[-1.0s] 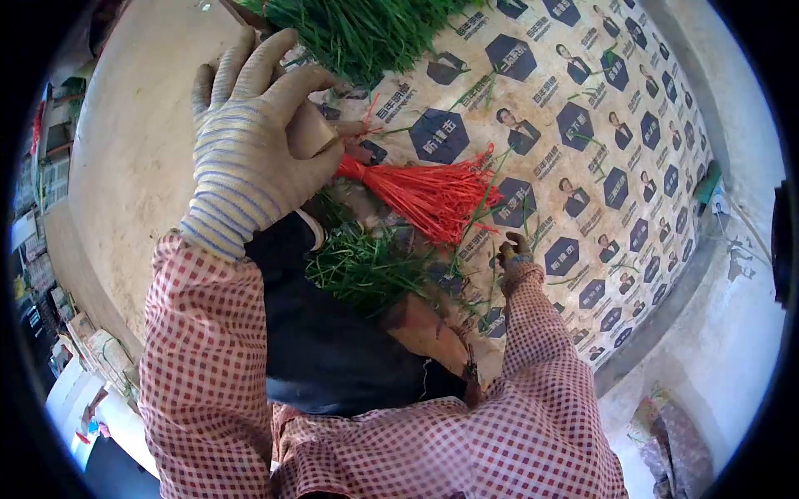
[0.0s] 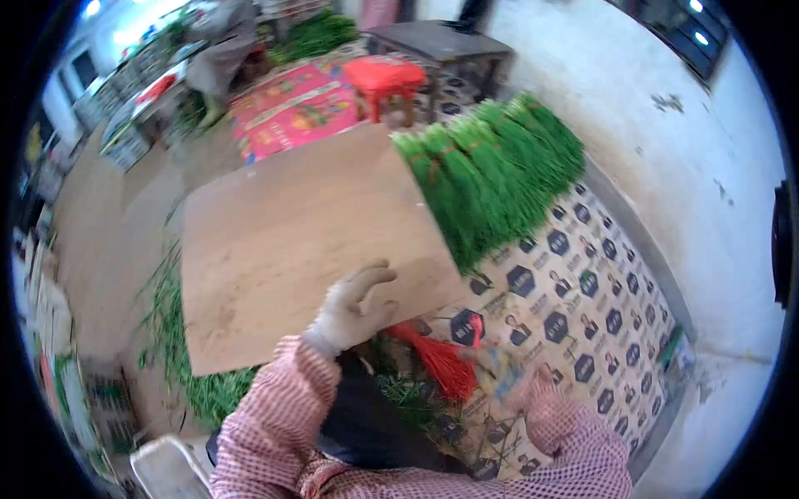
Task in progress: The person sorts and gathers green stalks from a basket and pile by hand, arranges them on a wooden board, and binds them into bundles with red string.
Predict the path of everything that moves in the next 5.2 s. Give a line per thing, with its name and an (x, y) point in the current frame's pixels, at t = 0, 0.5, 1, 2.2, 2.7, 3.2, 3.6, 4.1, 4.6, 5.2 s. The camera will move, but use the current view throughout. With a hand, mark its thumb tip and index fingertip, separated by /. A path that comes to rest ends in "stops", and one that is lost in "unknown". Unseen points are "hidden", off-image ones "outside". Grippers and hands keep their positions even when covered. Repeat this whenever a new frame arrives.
single red string: (477, 334) (334, 250) (321, 263) hidden hidden hidden hidden hidden hidden hidden
white plastic basket: (171, 472) (187, 484) outside (220, 498) (230, 495) (239, 492) stops
bunch of green stalks: hidden hidden hidden (236, 472) (228, 489) outside outside outside stops
left hand: (393, 309)/(390, 275) (197, 492)/(189, 485) outside (254, 475)/(227, 473) (225, 494)/(222, 487) outside/(205, 496) (221, 498)/(215, 492) (227, 479)/(205, 473) (232, 479)/(216, 477) (229, 480)/(219, 479)
right hand: (479, 365)/(462, 351) (308, 199)/(318, 192) (291, 279)/(286, 238) (183, 457)/(175, 458) (183, 457)/(174, 457) outside/(182, 492) outside/(193, 493) outside stops

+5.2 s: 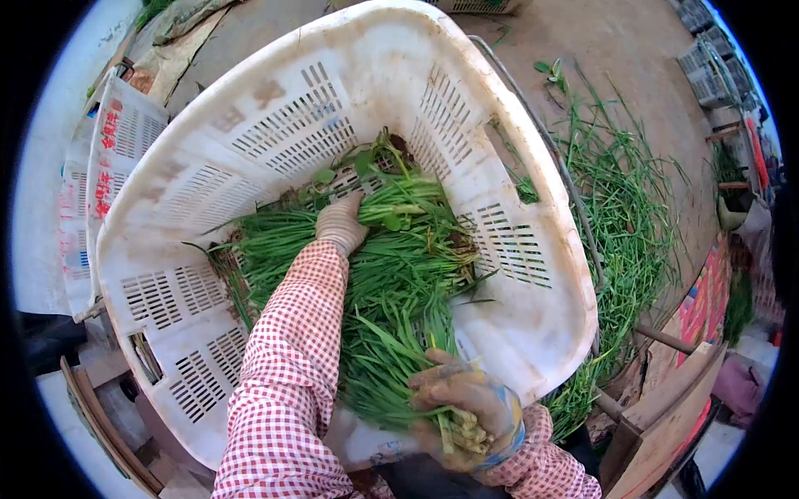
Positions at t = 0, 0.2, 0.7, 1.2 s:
bunch of green stalks: (409, 384) (398, 385) (400, 400) hidden
thick bunch of green stalks: (365, 215) (350, 168) (323, 252) hidden
left hand: (365, 232)/(356, 196) (342, 205)/(324, 174) (317, 332)/(316, 238) unknown
right hand: (413, 427)/(425, 389) (415, 422)/(429, 389) (449, 369)/(489, 300) unknown

